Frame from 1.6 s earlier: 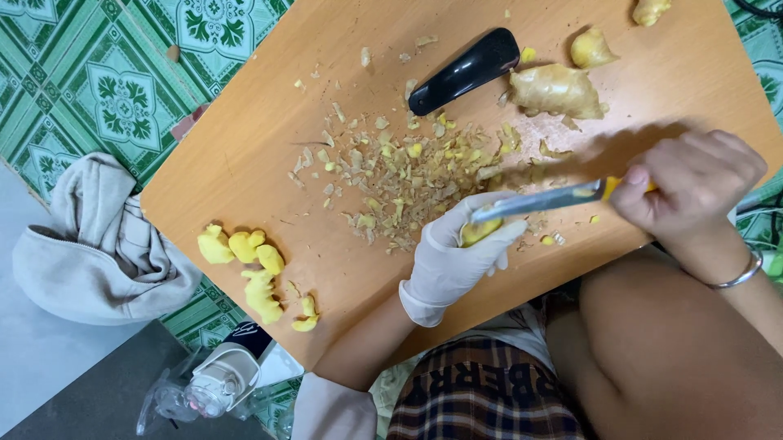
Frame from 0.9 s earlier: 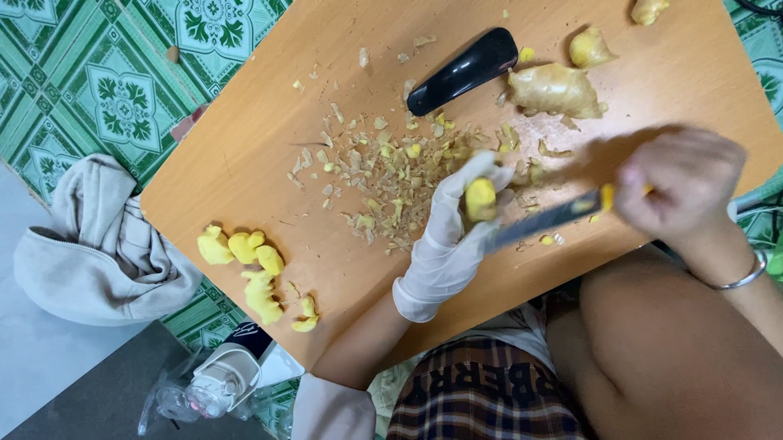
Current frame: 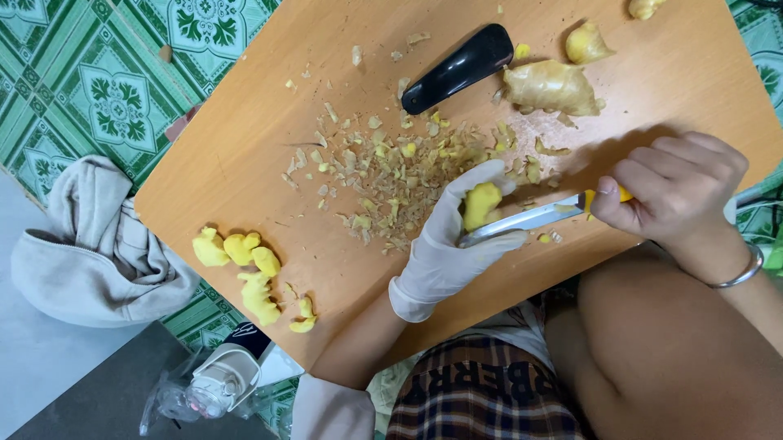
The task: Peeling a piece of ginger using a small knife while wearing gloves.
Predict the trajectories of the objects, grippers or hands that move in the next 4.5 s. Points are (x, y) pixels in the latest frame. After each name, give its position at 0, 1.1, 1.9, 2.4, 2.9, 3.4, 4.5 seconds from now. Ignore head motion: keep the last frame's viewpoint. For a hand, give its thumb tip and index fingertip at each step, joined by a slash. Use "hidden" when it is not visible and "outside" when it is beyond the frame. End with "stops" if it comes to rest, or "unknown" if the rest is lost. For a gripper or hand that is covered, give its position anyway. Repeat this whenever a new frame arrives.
left hand: (518, 245)/(496, 170) (517, 245)/(506, 179) (519, 239)/(495, 171) (517, 237)/(501, 175) (517, 242)/(507, 185) (517, 242)/(508, 186) (512, 243)/(487, 186)
right hand: (607, 160)/(635, 192) (606, 163)/(627, 185) (606, 157)/(633, 186) (601, 155)/(629, 187) (598, 155)/(628, 191) (599, 165)/(628, 191) (606, 144)/(627, 182)

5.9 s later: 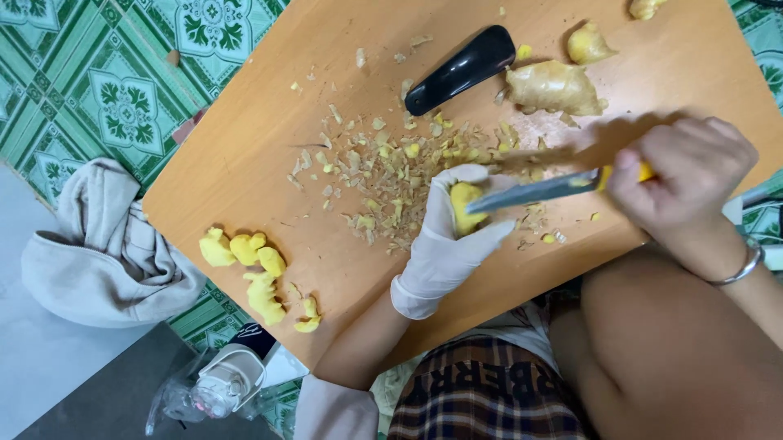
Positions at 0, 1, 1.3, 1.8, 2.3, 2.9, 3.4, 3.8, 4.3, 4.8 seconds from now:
small knife with yellow handle: (566, 186) (565, 208) (564, 207) (561, 204) (579, 182) (548, 211) (534, 211) (533, 209) (544, 206) (538, 209)
partly peeled ginger piece: (466, 208) (482, 216) (483, 218) (484, 214) (478, 208) (467, 216) (459, 213) stops
left hand: (506, 233)/(482, 179) (516, 233)/(493, 198) (516, 231)/(496, 203) (517, 236)/(509, 200) (514, 227)/(494, 186) (517, 251)/(477, 210) (507, 247)/(462, 207) (504, 235)/(460, 208) (513, 257)/(465, 208) (509, 242)/(466, 205)
right hand: (619, 139)/(648, 179) (614, 146)/(635, 187) (613, 149)/(632, 185) (622, 143)/(630, 176) (635, 130)/(649, 172) (600, 155)/(615, 186) (595, 155)/(614, 196) (599, 154)/(612, 190) (598, 153)/(616, 189) (592, 157)/(611, 193)

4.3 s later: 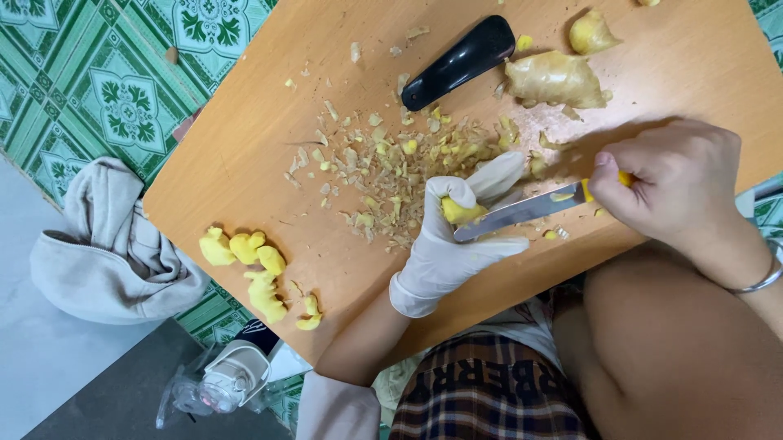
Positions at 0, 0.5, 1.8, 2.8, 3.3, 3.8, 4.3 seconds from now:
small knife with yellow handle: (551, 202) (545, 205) (571, 209) (593, 129) (520, 208) stops
partly peeled ginger piece: (461, 211) (461, 211) (489, 212) (481, 205) (483, 208) stops
left hand: (516, 256)/(467, 206) (513, 241)/(467, 202) (509, 234)/(509, 175) (513, 230)/(490, 165) (518, 245)/(506, 170) (510, 227)/(507, 175) (507, 225)/(506, 177)
right hand: (608, 146)/(627, 184) (602, 150)/(622, 188) (627, 149)/(640, 182) (616, 182)/(630, 154) (569, 234)/(588, 240) stops

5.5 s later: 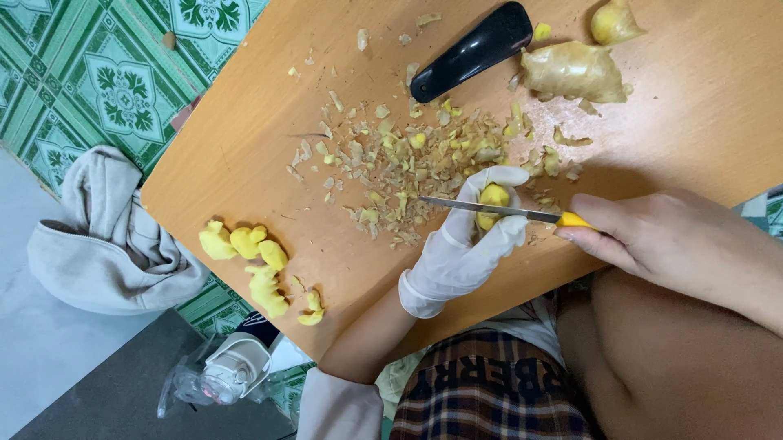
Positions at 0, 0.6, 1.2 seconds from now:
left hand: (520, 227)/(521, 175) (518, 231)/(519, 173) (525, 238)/(522, 191)
right hand: (581, 239)/(604, 240) (578, 242)/(593, 243) (592, 242)/(587, 266)

